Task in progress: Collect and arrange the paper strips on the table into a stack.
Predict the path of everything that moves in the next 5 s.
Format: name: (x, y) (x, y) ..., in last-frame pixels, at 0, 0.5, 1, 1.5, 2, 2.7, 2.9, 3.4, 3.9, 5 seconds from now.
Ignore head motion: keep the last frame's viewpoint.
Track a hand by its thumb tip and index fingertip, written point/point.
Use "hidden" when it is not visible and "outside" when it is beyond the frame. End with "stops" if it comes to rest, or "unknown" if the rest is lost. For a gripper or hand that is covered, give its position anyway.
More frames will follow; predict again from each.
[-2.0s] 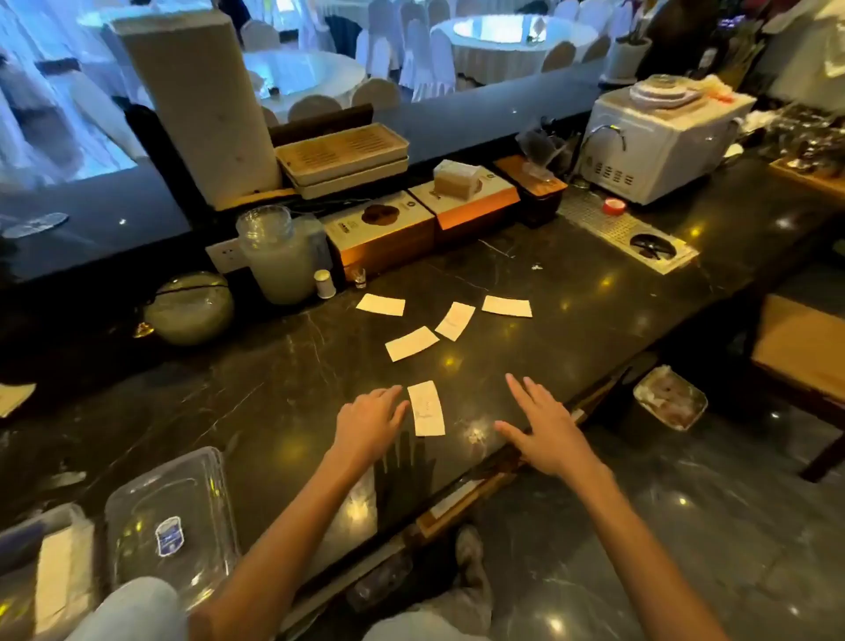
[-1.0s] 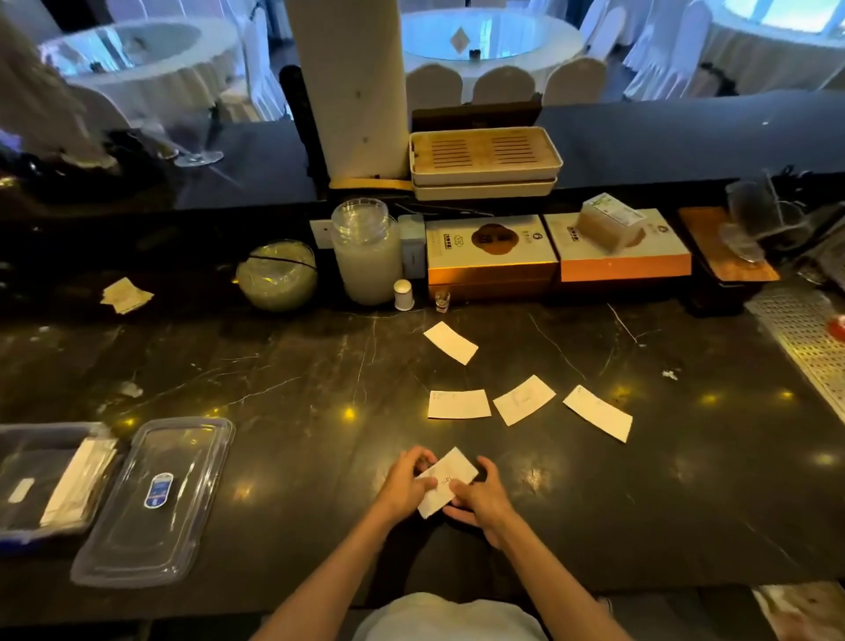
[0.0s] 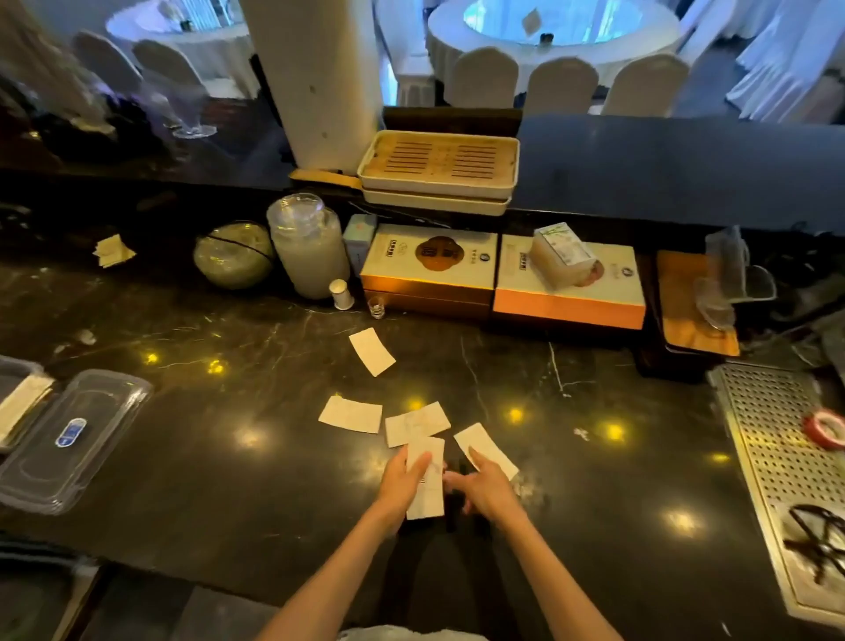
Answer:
white paper strip (base of the stack): (425, 477) (419, 495) (341, 466) (277, 456) (299, 450) (274, 456) (264, 452) (274, 453) (270, 426) (246, 407)
white paper strip: (486, 451) (482, 454) (345, 459) hidden hidden hidden hidden hidden hidden hidden
white paper strip: (417, 423) (417, 423) (417, 423) (425, 424) (383, 472) hidden hidden hidden hidden hidden
white paper strip: (351, 414) (351, 414) (351, 414) (351, 414) (351, 414) (353, 414) (350, 425) (327, 427) (284, 397) hidden
white paper strip: (371, 352) (371, 352) (371, 352) (371, 352) (371, 352) (371, 352) (371, 352) (371, 352) (371, 352) (288, 361)
left hand: (429, 456)/(430, 447) (423, 473)/(413, 459) (340, 440)/(345, 433) (276, 438)/(282, 420) (303, 422)/(308, 418) (272, 428)/(283, 426) (268, 425)/(273, 429) (277, 433)/(278, 426) (260, 383)/(289, 391) (236, 382)/(246, 379)
right hand: (446, 478)/(467, 449) (493, 479)/(509, 463) (343, 480)/(357, 473) (379, 427)/(375, 406) (375, 451)/(381, 448) (359, 417)/(366, 399) (365, 423)/(367, 418) (304, 443)/(336, 411) (262, 414)/(293, 382) (278, 377)/(298, 362)

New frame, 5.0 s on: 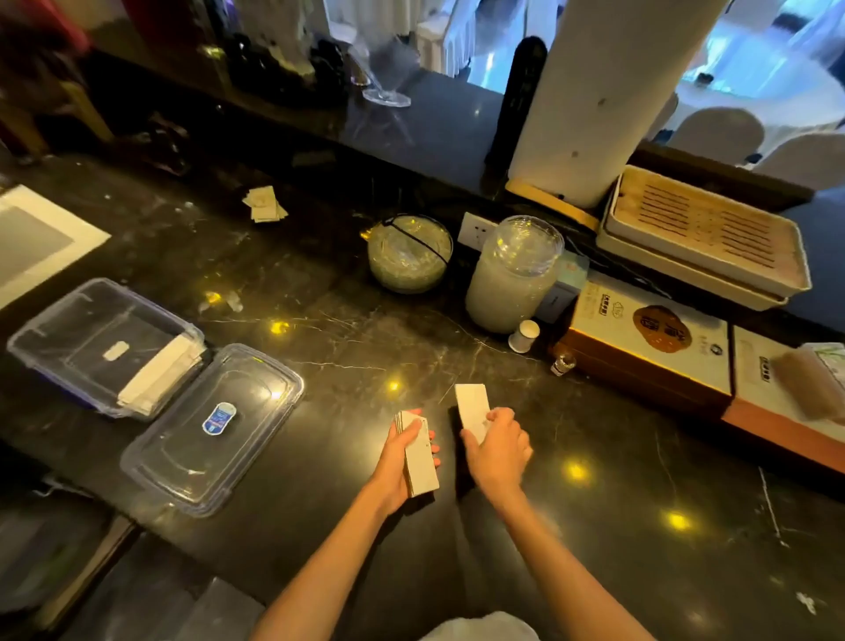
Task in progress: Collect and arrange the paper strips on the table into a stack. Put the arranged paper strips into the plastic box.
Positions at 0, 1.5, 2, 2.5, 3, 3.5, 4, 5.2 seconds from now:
white paper strip (base of the stack): (419, 453) (47, 577) outside (7, 370) (71, 302) (156, 175) (250, 167) (269, 204)
left hand: (420, 425)/(422, 419) (22, 529)/(117, 542) outside (1, 332)/(59, 344) (67, 292)/(80, 272) (148, 169)/(158, 151) (246, 157)/(253, 162) (259, 211)/(268, 188)
right hand: (464, 431)/(488, 419) outside/(78, 576) outside outside (68, 326)/(79, 298) (168, 187)/(171, 158) (244, 182)/(246, 181) (275, 222)/(278, 189)

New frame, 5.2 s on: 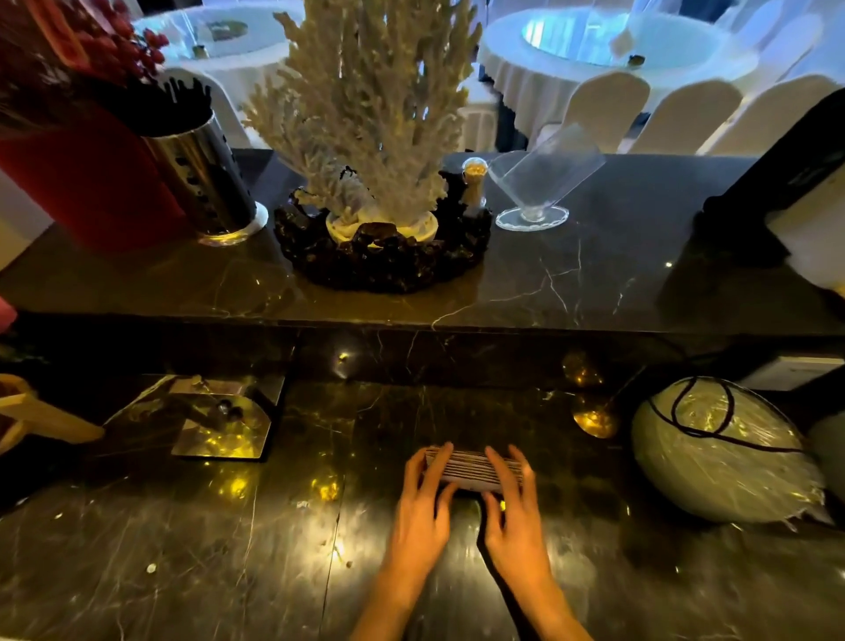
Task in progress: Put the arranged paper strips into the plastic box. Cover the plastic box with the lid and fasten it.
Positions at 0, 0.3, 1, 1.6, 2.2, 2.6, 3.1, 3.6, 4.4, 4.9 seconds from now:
white paper strip (base of the stack): (470, 469) (480, 461) (472, 474) (467, 483) outside hidden outside outside outside outside
left hand: (452, 484)/(455, 444) (449, 490)/(454, 443) (456, 480)/(449, 437) (450, 486)/(445, 446) outside outside outside outside outside outside
right hand: (485, 492)/(486, 446) (496, 496)/(494, 439) (489, 490)/(494, 440) (483, 485)/(487, 448) outside/(450, 631) outside outside outside outside outside

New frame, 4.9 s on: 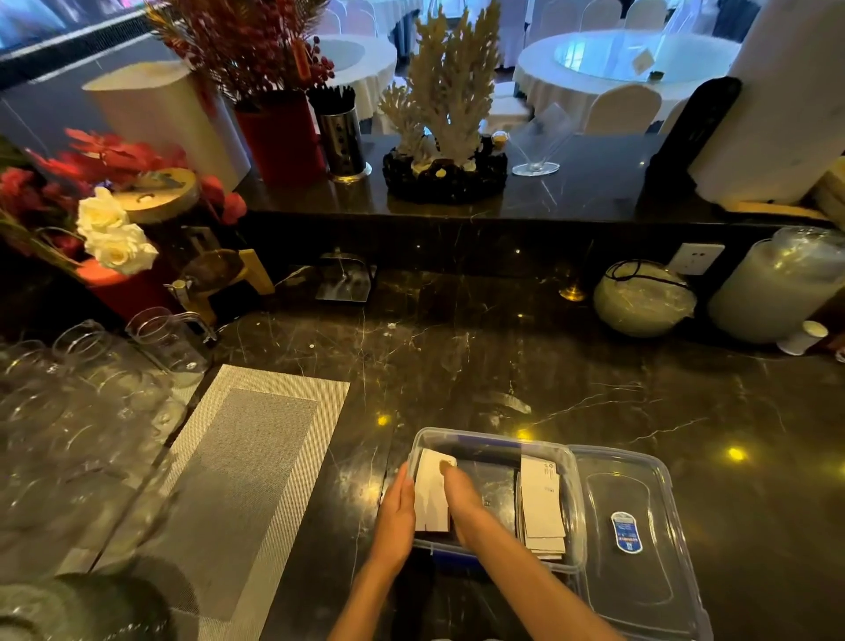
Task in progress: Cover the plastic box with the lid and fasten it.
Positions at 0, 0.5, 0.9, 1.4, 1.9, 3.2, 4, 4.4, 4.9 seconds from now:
white paper strip (base of the stack): (433, 490) (508, 512) stops
clear plastic lid with blue sticker: (627, 534) (627, 534) (590, 537) (654, 502) (500, 431) (538, 496) (532, 501) (534, 506) (540, 506)
left hand: (411, 476)/(418, 464) (468, 431)/(460, 399) (603, 463)/(591, 444) (663, 444)/(643, 410) (447, 414)/(436, 410) (469, 490)/(460, 477) (468, 502)/(462, 445) (530, 463)/(527, 428) (531, 458)/(548, 436)
right hand: (441, 460)/(423, 471) (599, 495)/(613, 483) (669, 622)/outside (763, 592)/(801, 596) (607, 445)/(604, 434) (626, 494)/(628, 470) (568, 491)/(586, 447) (565, 494)/(586, 455) (567, 493)/(588, 457)

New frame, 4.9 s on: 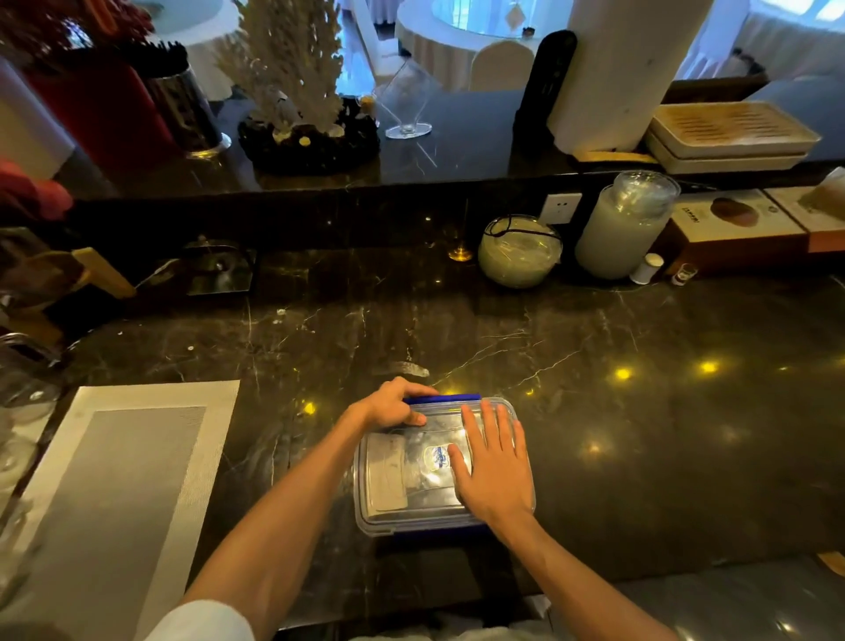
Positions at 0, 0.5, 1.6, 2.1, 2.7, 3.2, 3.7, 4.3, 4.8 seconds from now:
white paper strip (base of the stack): (385, 473) (385, 473) (385, 473) (385, 473) (385, 473) (372, 476) (366, 463) (350, 376) (336, 287)
clear plastic box with blue latches: (442, 472) (442, 472) (442, 472) (442, 472) (442, 472) (428, 470) (422, 464) (400, 372) (376, 283)
clear plastic lid with blue sticker: (442, 460) (440, 458) (441, 459) (440, 460) (439, 461) (431, 450) (427, 451) (406, 376) (381, 289)
left hand: (422, 419)/(437, 395) (423, 413)/(436, 392) (409, 549)/(412, 491) (403, 534)/(414, 492) (395, 524)/(380, 475) (364, 475)/(346, 445) (408, 492)/(399, 448) (401, 418)/(385, 381) (379, 324)/(365, 298)
right hand: (455, 444)/(473, 406) (454, 444)/(471, 404) (484, 546)/(473, 485) (484, 527)/(477, 484) (489, 522)/(489, 472) (517, 459)/(506, 434) (465, 489)/(471, 444) (429, 411)/(436, 376) (400, 315)/(407, 291)

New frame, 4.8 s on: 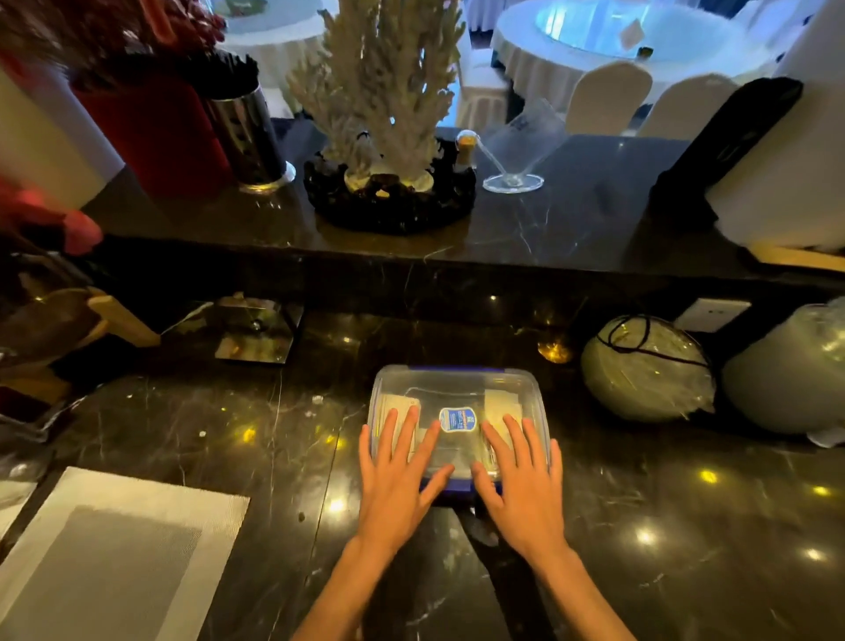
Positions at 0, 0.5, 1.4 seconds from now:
white paper strip (base of the stack): (397, 423) (400, 341) (401, 343)
clear plastic box with blue latches: (456, 431) (450, 344) (450, 343)
clear plastic lid with blue sticker: (457, 420) (450, 335) (450, 333)
left hand: (447, 470)/(432, 422) (436, 370)/(428, 337) (407, 389)/(401, 350)
right hand: (478, 464)/(490, 423) (466, 368)/(478, 339) (476, 377)/(493, 341)

